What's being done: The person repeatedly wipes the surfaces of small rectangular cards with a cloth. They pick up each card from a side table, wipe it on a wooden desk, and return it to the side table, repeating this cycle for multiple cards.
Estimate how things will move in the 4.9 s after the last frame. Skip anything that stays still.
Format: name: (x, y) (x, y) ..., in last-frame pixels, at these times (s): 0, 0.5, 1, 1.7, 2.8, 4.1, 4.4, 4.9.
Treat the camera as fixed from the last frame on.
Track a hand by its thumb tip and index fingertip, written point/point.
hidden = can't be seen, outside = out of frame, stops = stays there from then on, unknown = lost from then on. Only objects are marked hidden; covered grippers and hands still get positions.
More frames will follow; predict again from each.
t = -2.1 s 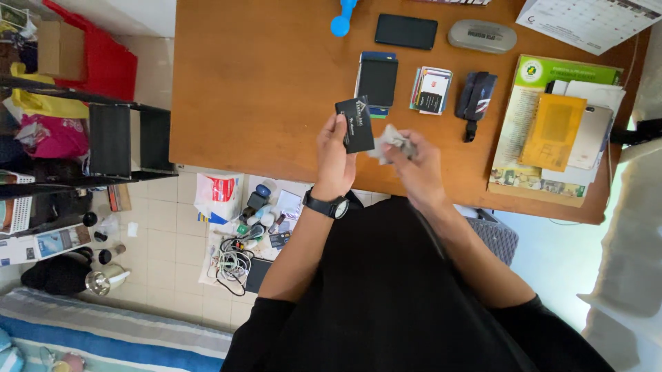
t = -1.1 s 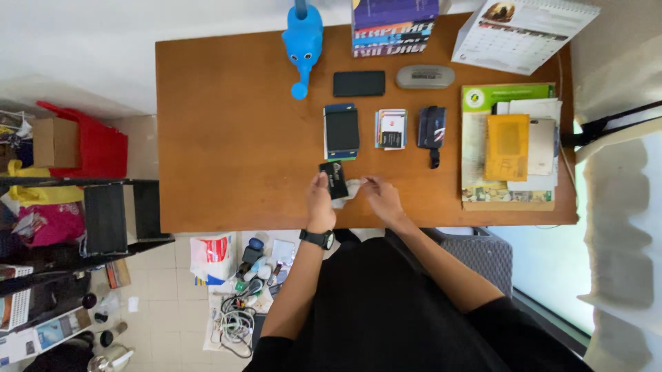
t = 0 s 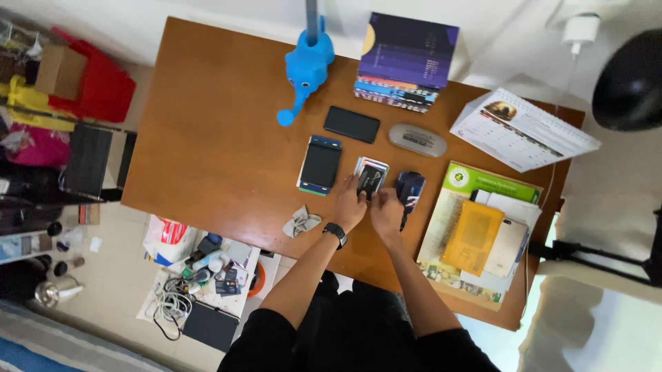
crumpled grey-white cloth: (302, 222) (302, 222) (302, 222) (302, 222) (302, 222) (277, 243) (265, 234) (288, 231)
black card with round blue emblem: hidden hidden (218, 294) (215, 292) (222, 290) hidden (265, 254) (281, 248)
left hand: (364, 191)/(359, 174) (275, 276)/(275, 267) (243, 322)/(241, 315) (239, 305)/(230, 295) (224, 284)/(231, 274) (267, 221)/(287, 216) (265, 216)/(276, 221) (282, 214)/(299, 215)
right hand: (376, 193)/(380, 193) (300, 271)/(299, 266) (249, 304)/(251, 299) (233, 288)/(234, 279) (241, 286)/(246, 283) (265, 264)/(257, 252) (266, 246)/(255, 230) (280, 257)/(266, 246)

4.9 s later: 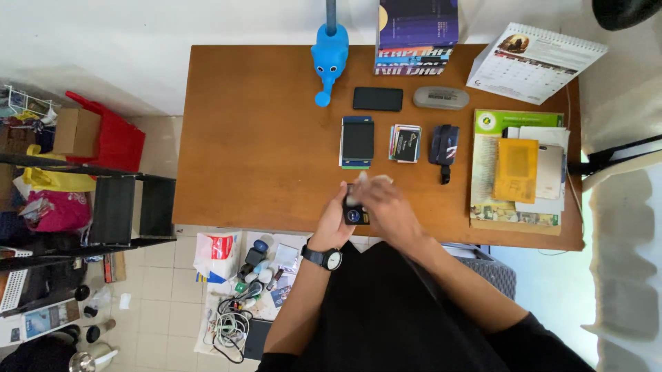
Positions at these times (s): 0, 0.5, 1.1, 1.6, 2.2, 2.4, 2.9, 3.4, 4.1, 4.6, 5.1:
crumpled grey-white cloth: (360, 188) (386, 173) (358, 193) (370, 164) (355, 200) stops
black card with round blue emblem: (356, 208) (359, 191) (347, 180) (364, 195) (318, 192) (337, 193) (408, 149) (408, 143) stops
left hand: (346, 180)/(362, 177) (354, 168)/(366, 177) (335, 178)/(363, 162) (355, 181)/(361, 179) (306, 187)/(308, 183) (329, 185)/(330, 183) (391, 157)/(386, 150) (402, 158)/(394, 143) (333, 246)/(330, 236) (305, 313)/(295, 310) (306, 306)/(293, 302)
right hand: (364, 206)/(349, 199) (392, 183)/(390, 176) (370, 209)/(358, 199) (381, 177)/(363, 166) (362, 204)/(353, 193) (365, 198)/(364, 199) (412, 163)/(414, 166) (410, 156)/(418, 159) (359, 247)/(359, 245) (300, 298)/(299, 291) (293, 294)/(291, 288)

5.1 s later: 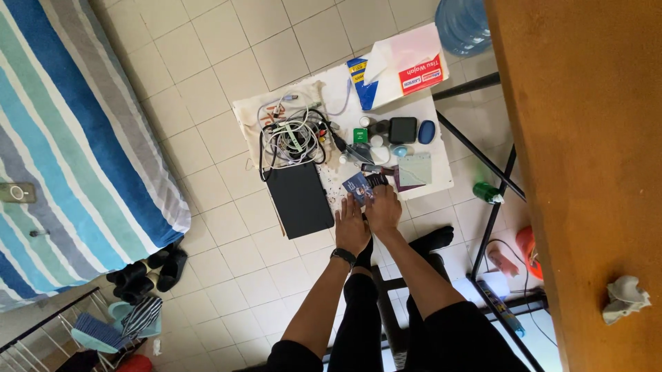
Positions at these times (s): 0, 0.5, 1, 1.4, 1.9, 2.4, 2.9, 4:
crumpled grey-white cloth: (625, 299) (625, 299) (639, 286) outside outside outside outside outside
blue illustrated card: (359, 187) (387, 216) (531, 295) (626, 322) outside outside outside outside
left hand: (364, 223)/(357, 201) (383, 219)/(379, 208) (551, 291)/(548, 271) outside outside outside outside outside
right hand: (369, 198)/(375, 191) (397, 231)/(397, 233) (638, 301)/(657, 285) outside outside outside outside outside

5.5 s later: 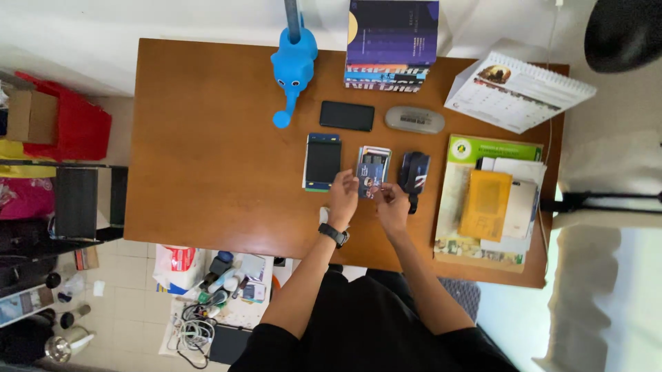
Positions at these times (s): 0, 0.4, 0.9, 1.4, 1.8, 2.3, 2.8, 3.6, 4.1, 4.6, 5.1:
crumpled grey-white cloth: (325, 215) (325, 215) (325, 215) (325, 215) (325, 215) (325, 215) (325, 215) (325, 215) (332, 217) (320, 226) (334, 206)
blue illustrated card: (372, 176) (375, 166) (382, 163) stops
black and white card: (251, 291) (251, 291) (251, 291) (251, 291) (251, 291) (253, 297) (251, 303) (247, 310) (300, 270) (310, 256) (323, 238)
left hand: (355, 178)/(353, 170) (372, 183)/(365, 166) (302, 266)/(297, 255) (270, 326)/(263, 319) (266, 315)/(254, 302) (270, 315)/(257, 300) (265, 317)/(254, 309) (249, 312)/(249, 302) (292, 266)/(300, 257) (320, 228)/(327, 225) (316, 230)/(323, 225)
right hand: (374, 189)/(378, 188) (379, 176)/(393, 177) (336, 244)/(331, 235) (276, 305)/(279, 298) (264, 297)/(267, 284) (263, 297)/(269, 291) (259, 303)/(266, 300) (254, 316)/(261, 318) (337, 228)/(329, 219) (331, 241)/(325, 237) (343, 221)/(327, 207)

